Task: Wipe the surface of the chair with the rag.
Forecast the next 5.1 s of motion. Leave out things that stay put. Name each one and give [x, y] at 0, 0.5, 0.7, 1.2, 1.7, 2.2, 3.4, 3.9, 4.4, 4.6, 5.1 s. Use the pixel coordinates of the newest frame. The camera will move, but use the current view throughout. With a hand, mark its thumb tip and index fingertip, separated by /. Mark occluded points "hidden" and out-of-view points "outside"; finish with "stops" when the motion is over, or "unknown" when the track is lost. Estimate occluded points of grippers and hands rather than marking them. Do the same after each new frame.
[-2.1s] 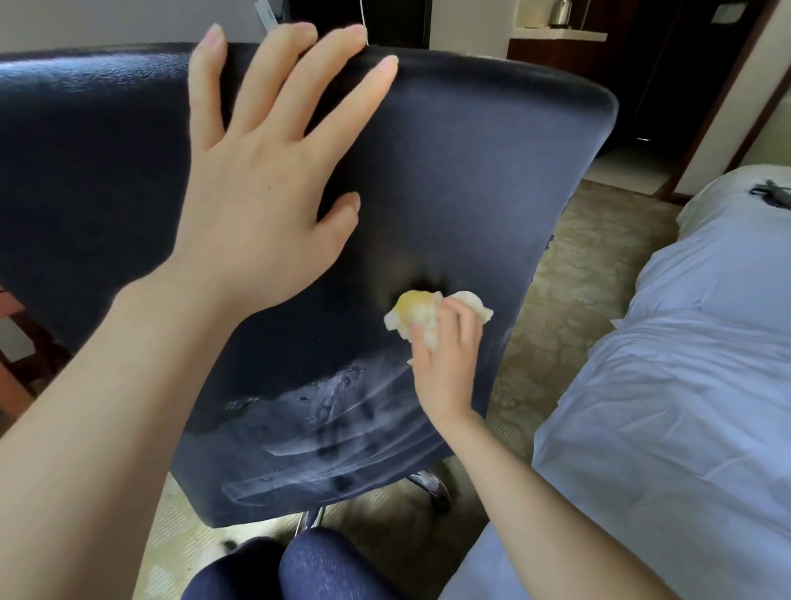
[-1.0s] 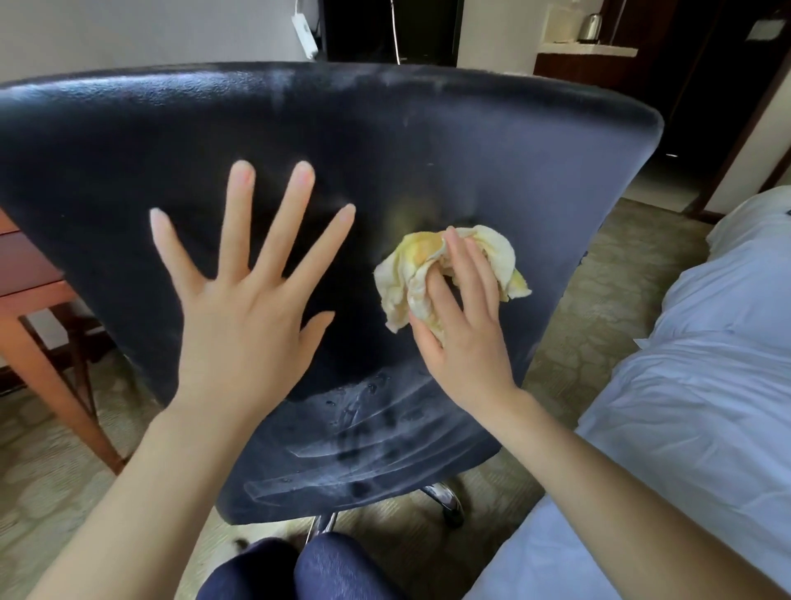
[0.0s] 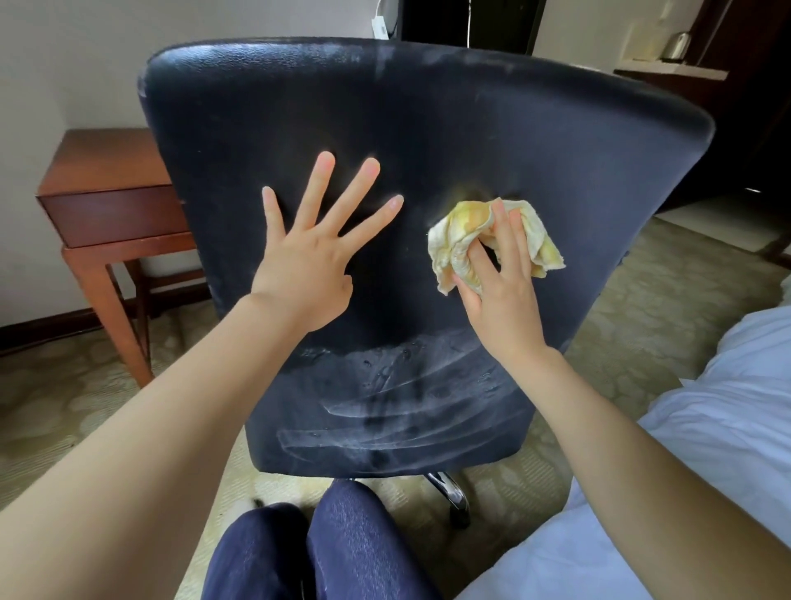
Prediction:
yellow and white rag: [489, 244] [486, 234] [486, 234] [342, 209] [247, 307] [367, 233] [164, 170] [259, 296] [329, 307] [271, 234] [281, 312]
black leather swivel chair: [402, 260] [407, 254] [407, 254] [376, 243] [366, 241] [379, 246] [336, 225] [328, 228] [336, 220] [335, 224] [341, 231]
left hand: [343, 267]/[392, 189] [344, 259]/[394, 182] [341, 257]/[385, 188] [192, 216]/[175, 187] [171, 272]/[207, 287] [209, 225]/[200, 209] [194, 258]/[180, 246] [183, 251]/[180, 233] [171, 216]/[201, 218] [159, 212]/[203, 218] [178, 221]/[213, 225]
right hand: [462, 272]/[462, 241] [463, 267]/[460, 238] [471, 264]/[465, 235] [339, 237]/[301, 218] [264, 335]/[229, 321] [392, 248]/[343, 251] [175, 223]/[182, 205] [287, 332]/[246, 312] [347, 309]/[340, 326] [294, 252]/[253, 246] [319, 351]/[278, 338]

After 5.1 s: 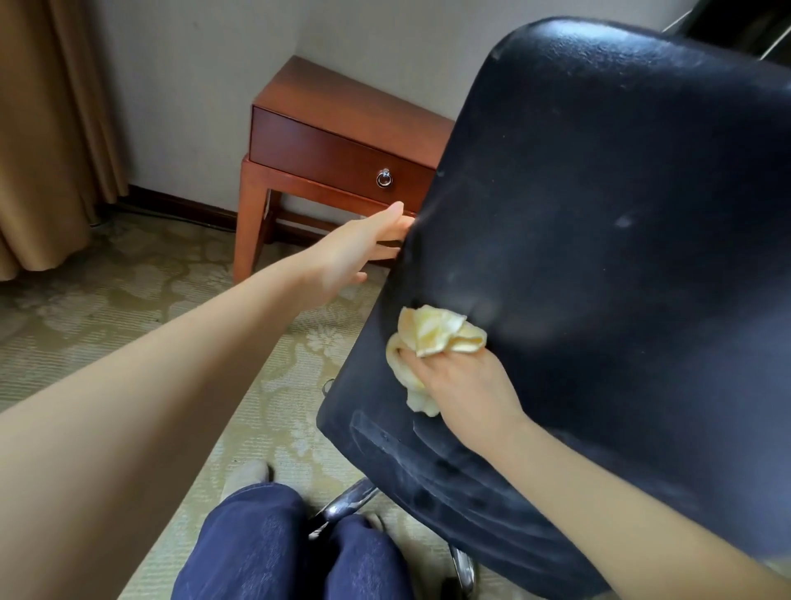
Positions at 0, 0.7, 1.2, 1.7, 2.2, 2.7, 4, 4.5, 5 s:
yellow and white rag: [429, 343] [522, 319] [386, 356] [444, 442] [484, 460] [365, 390] [536, 463] [613, 485] [516, 422]
black leather swivel chair: [581, 309] [598, 334] [556, 318] [561, 336] [563, 348] [543, 349] [657, 373] [645, 366] [642, 360]
left hand: [403, 205]/[426, 222] [418, 236]/[447, 264] [450, 299]/[447, 279] [473, 309]/[456, 272] [469, 302]/[458, 266] [461, 292]/[448, 257] [539, 427]/[630, 386] [544, 422]/[609, 389] [491, 389]/[563, 362]
right hand: [449, 411]/[412, 369] [523, 347]/[476, 309] [361, 385]/[361, 365] [470, 468]/[426, 451] [503, 467]/[467, 461] [354, 460]/[342, 433] [514, 502]/[485, 466] [606, 520]/[569, 483] [508, 475]/[484, 448]

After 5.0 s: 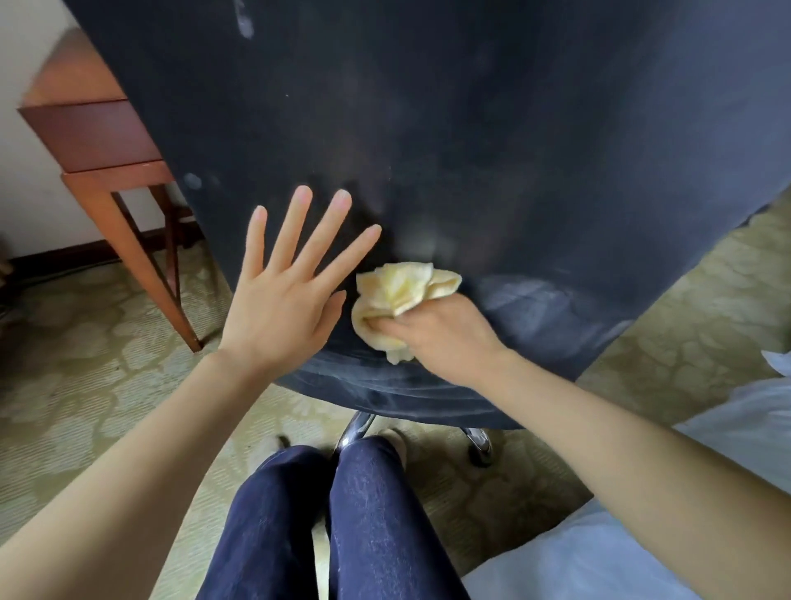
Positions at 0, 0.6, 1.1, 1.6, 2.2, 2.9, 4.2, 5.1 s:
yellow and white rag: [398, 297] [495, 356] [414, 284] [454, 385] [376, 324] [496, 386] [553, 333] [468, 378]
black leather swivel chair: [445, 179] [422, 179] [426, 183] [418, 176] [414, 182] [428, 172] [409, 179] [404, 174]
left hand: [334, 279]/[367, 219] [349, 271]/[399, 197] [347, 259]/[366, 186] [315, 278]/[346, 197] [352, 252]/[389, 170] [367, 259]/[375, 168] [336, 265]/[368, 171] [337, 262]/[368, 164]
right hand: [410, 346]/[377, 333] [544, 399]/[488, 378] [431, 324]/[382, 304] [468, 400]/[436, 376] [384, 331]/[345, 297] [532, 417]/[493, 393] [569, 353]/[508, 339] [485, 404]/[455, 375]

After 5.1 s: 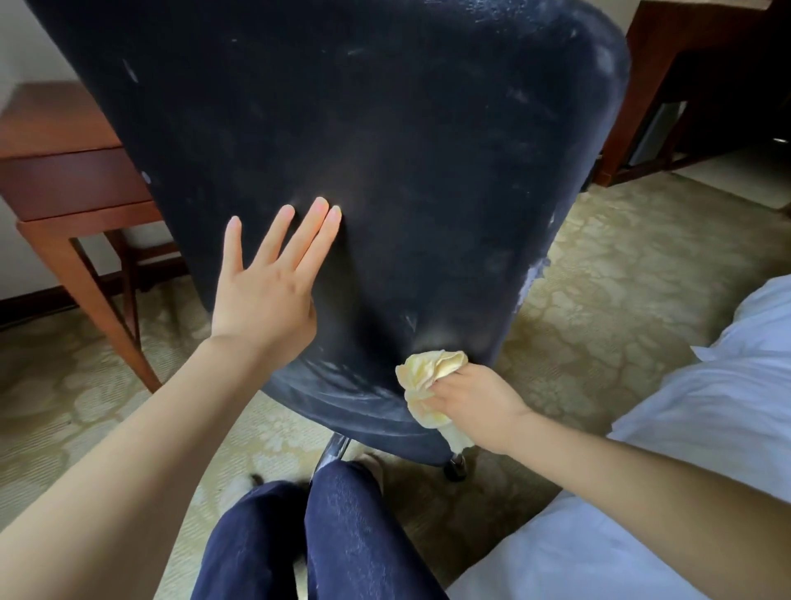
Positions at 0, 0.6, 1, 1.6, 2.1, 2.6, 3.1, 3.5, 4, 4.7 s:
yellow and white rag: [429, 384] [405, 315] [469, 364] [522, 90] [536, 114] [465, 302] [384, 415] [390, 461] [364, 437] [383, 468]
black leather swivel chair: [358, 210] [346, 209] [346, 225] [348, 225] [324, 220] [337, 223] [368, 226] stops
left hand: [305, 287]/[327, 204] [295, 286]/[327, 205] [291, 293]/[326, 223] [361, 227]/[393, 117] [361, 305]/[377, 192] [392, 391]/[365, 310] [410, 466]/[402, 417] [341, 433]/[356, 440] [370, 354]/[386, 364] [320, 320]/[314, 322]
right hand: [446, 405]/[417, 382] [418, 363]/[382, 333] [504, 431]/[465, 395] [505, 155]/[457, 89] [554, 162]/[529, 83] [457, 343]/[446, 279] [411, 400]/[387, 391] [425, 442]/[409, 428] [398, 471]/[409, 423] [431, 452]/[410, 433]

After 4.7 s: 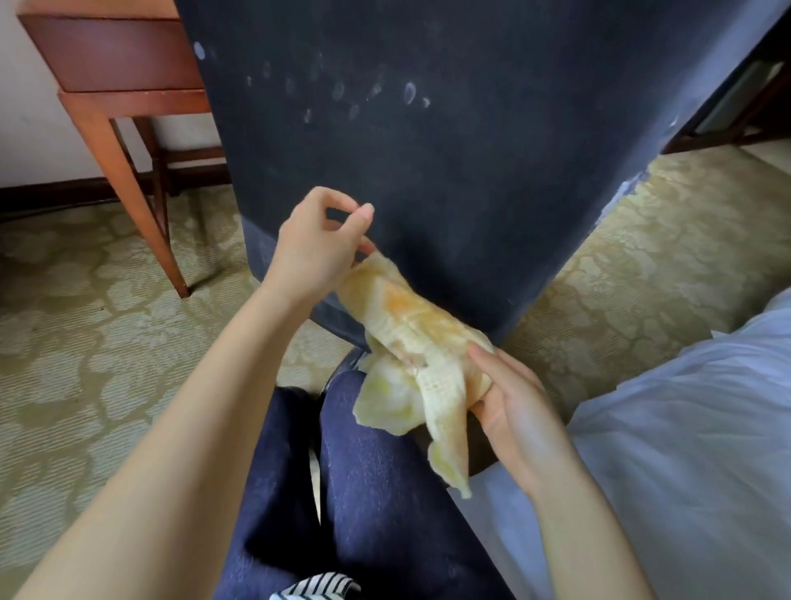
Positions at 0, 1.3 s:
yellow and white rag: [418, 359] [530, 290]
left hand: [374, 209]/[367, 213] [436, 367]/[453, 355]
right hand: [466, 350]/[445, 334] [524, 294]/[506, 290]

